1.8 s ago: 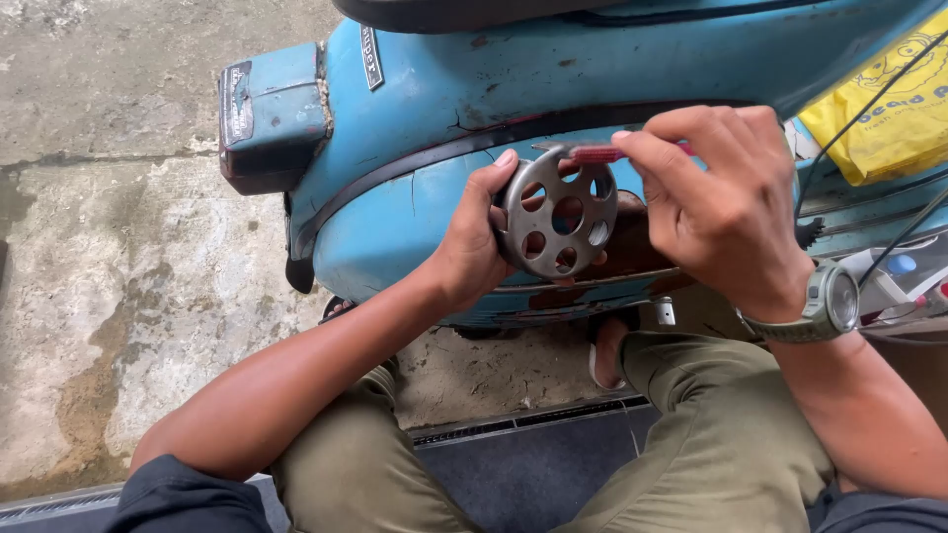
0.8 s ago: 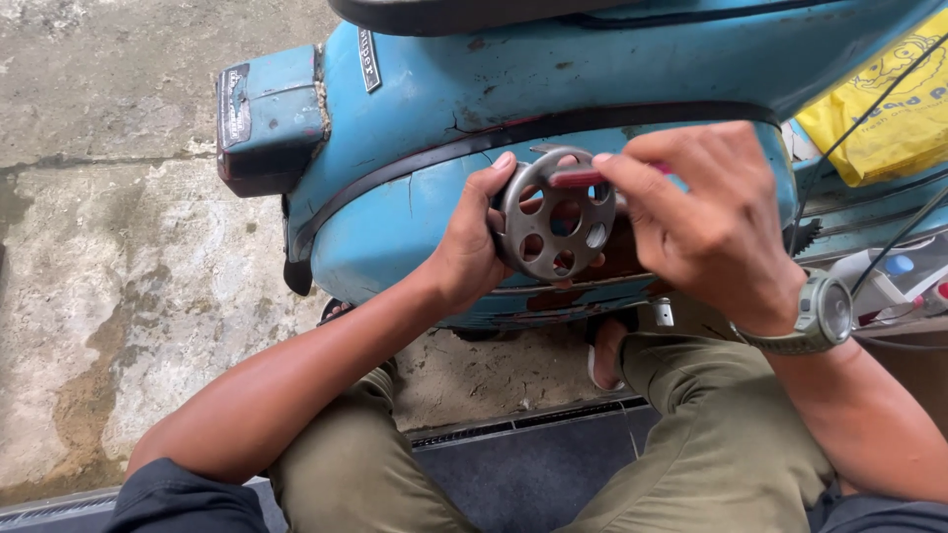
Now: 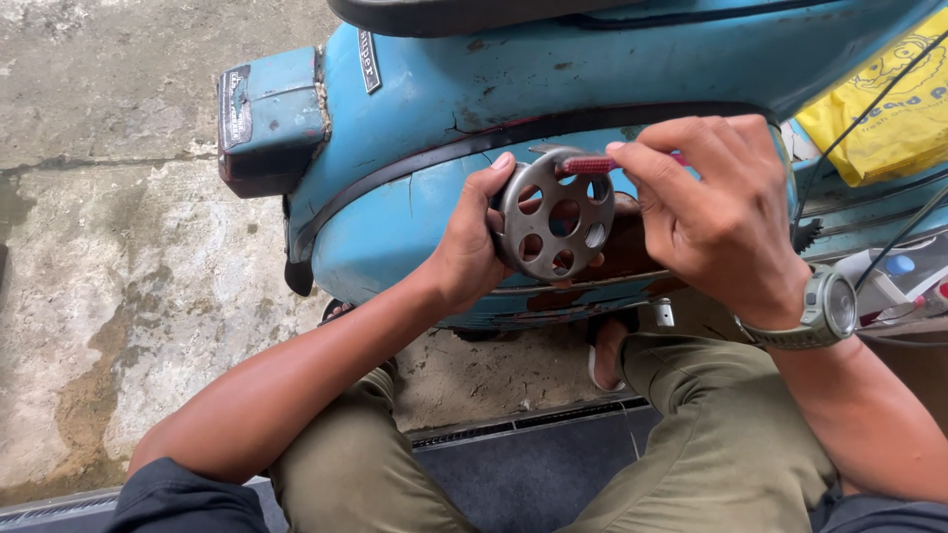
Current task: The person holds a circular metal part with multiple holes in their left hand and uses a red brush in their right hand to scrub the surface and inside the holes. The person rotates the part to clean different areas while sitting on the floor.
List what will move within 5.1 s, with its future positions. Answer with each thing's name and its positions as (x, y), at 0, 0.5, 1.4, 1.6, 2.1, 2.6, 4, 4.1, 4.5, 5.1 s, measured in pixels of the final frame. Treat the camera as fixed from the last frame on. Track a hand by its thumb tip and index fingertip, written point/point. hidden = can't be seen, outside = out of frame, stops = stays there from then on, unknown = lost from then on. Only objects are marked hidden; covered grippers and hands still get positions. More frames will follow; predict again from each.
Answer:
right hand: (636, 170)/(614, 150) (634, 169)/(612, 148) (637, 158)/(623, 145) (638, 176)/(608, 152) (632, 179)/(606, 157) (634, 174)/(612, 155) (624, 184)/(601, 160) (626, 181)/(601, 157) stops

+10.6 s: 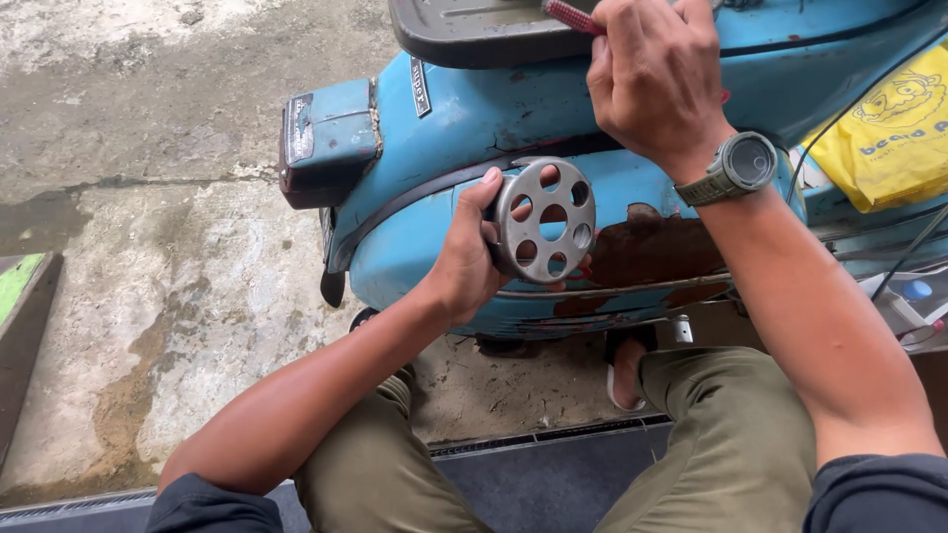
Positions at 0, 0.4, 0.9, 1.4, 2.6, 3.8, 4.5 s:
red brush: (607, 33) (618, 74) (640, 171) (638, 174) (635, 30) (642, 16) (636, 12)
left hand: (491, 174)/(565, 181) (484, 171)/(549, 169) (487, 173)/(568, 175) (499, 173)/(577, 174) (502, 178)/(575, 183) stops
right hand: (603, 27)/(598, 28) (620, 74)/(616, 67) (640, 180)/(632, 163) (642, 181)/(626, 172) (645, 28)/(637, 28) (651, 22)/(642, 13) (643, 17)/(634, 9)

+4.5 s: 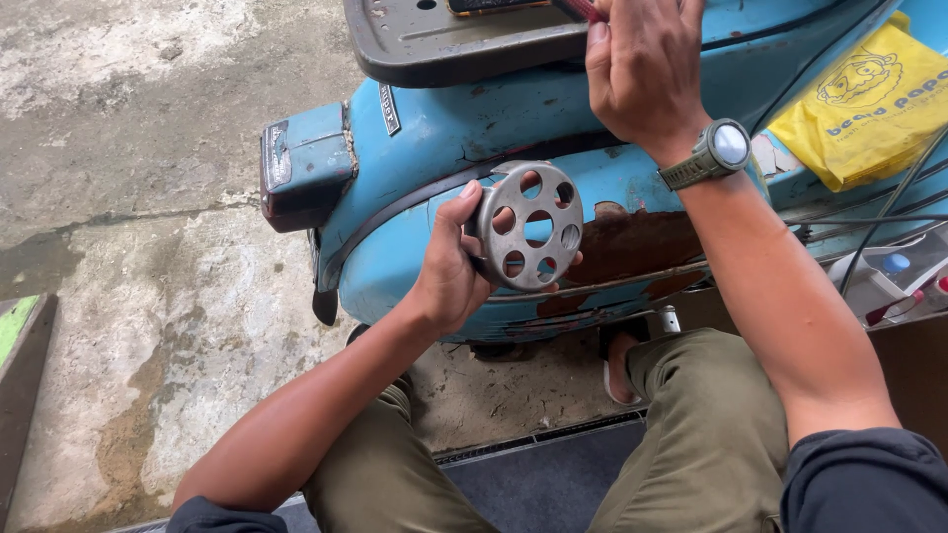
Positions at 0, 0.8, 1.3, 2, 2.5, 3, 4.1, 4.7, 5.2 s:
round metal part with holes: (530, 225) (531, 225) (528, 226) (529, 226) (521, 227) (514, 228) (545, 240) (540, 244) (546, 250)
red brush: (595, 15) (564, 29) (576, 34) (553, 42) (514, 27) (543, 13) (618, 197) (620, 208) (631, 195)
left hand: (471, 186)/(548, 182) (471, 189)/(547, 183) (465, 187)/(544, 182) (467, 188)/(544, 182) (458, 192)/(529, 173) (450, 192)/(521, 173) (481, 204)/(558, 187) (478, 209)/(546, 186) (485, 214)/(552, 194)
right hand: (603, 19)/(593, 12) (572, 30)/(561, 32) (582, 34)/(576, 37) (559, 41)/(556, 44) (522, 28)/(513, 29) (547, 7)/(534, 6) (621, 201)/(597, 197) (630, 202)/(604, 203) (630, 189)/(619, 189)

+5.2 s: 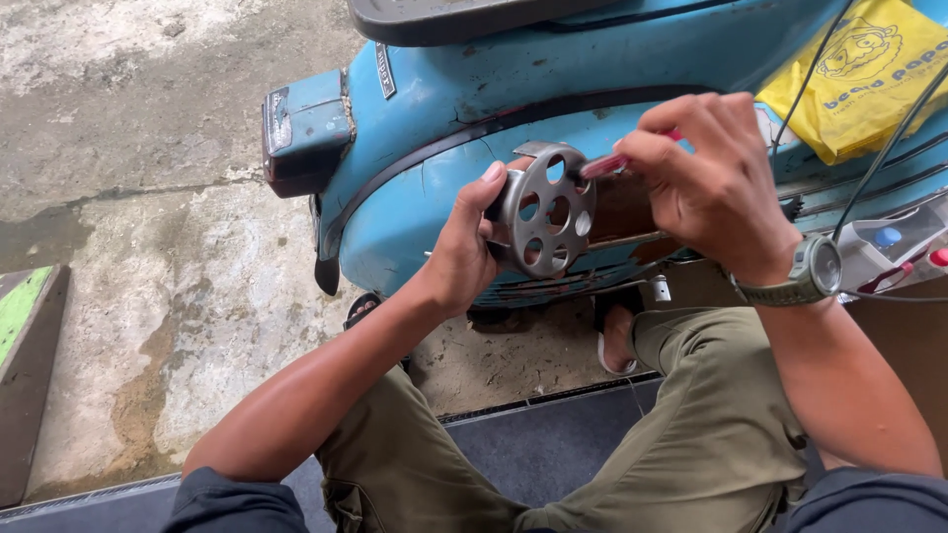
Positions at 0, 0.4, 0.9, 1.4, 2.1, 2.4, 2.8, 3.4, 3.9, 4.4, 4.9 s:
red brush: (631, 155) (632, 154) (652, 128) (653, 128) (658, 126) (662, 126) (675, 117) (675, 119) (683, 111) (678, 116) (675, 120)
right hand: (630, 150)/(619, 149) (630, 153)/(618, 147) (633, 151)/(616, 137) (632, 153)/(610, 141) (633, 153)/(611, 137) (637, 151)/(612, 138) (643, 140)/(628, 127) (653, 145)/(622, 127) (653, 140)/(633, 123) (643, 145)/(624, 127) (643, 148)/(622, 128)

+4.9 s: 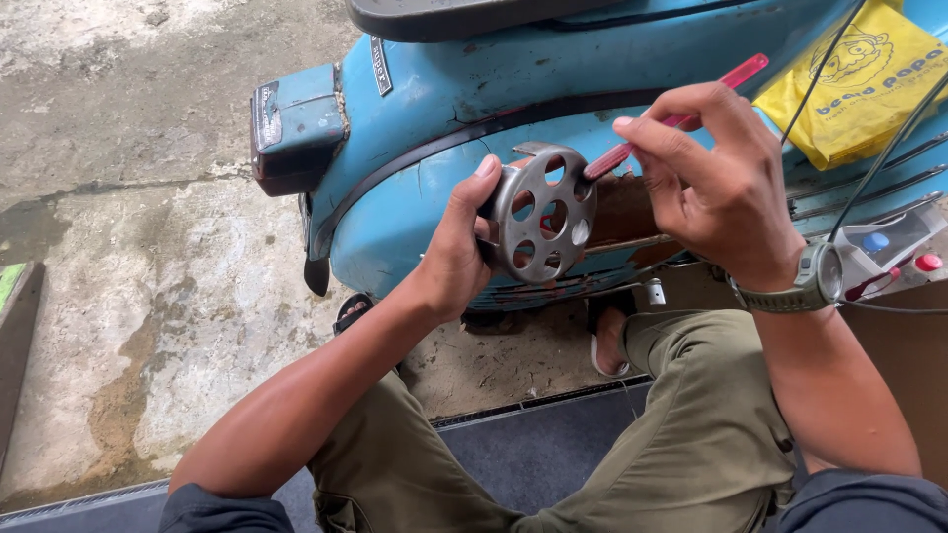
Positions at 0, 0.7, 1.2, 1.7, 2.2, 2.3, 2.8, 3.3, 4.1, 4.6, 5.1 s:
right hand: (640, 147)/(620, 126) (647, 142)/(621, 119) (656, 136)/(628, 110) (644, 145)/(618, 123) (643, 148)/(614, 129) (646, 143)/(619, 121) (648, 141)/(618, 124) (646, 146)/(612, 128) (648, 145)/(616, 126) (640, 148)/(609, 131) (636, 155)/(607, 137)

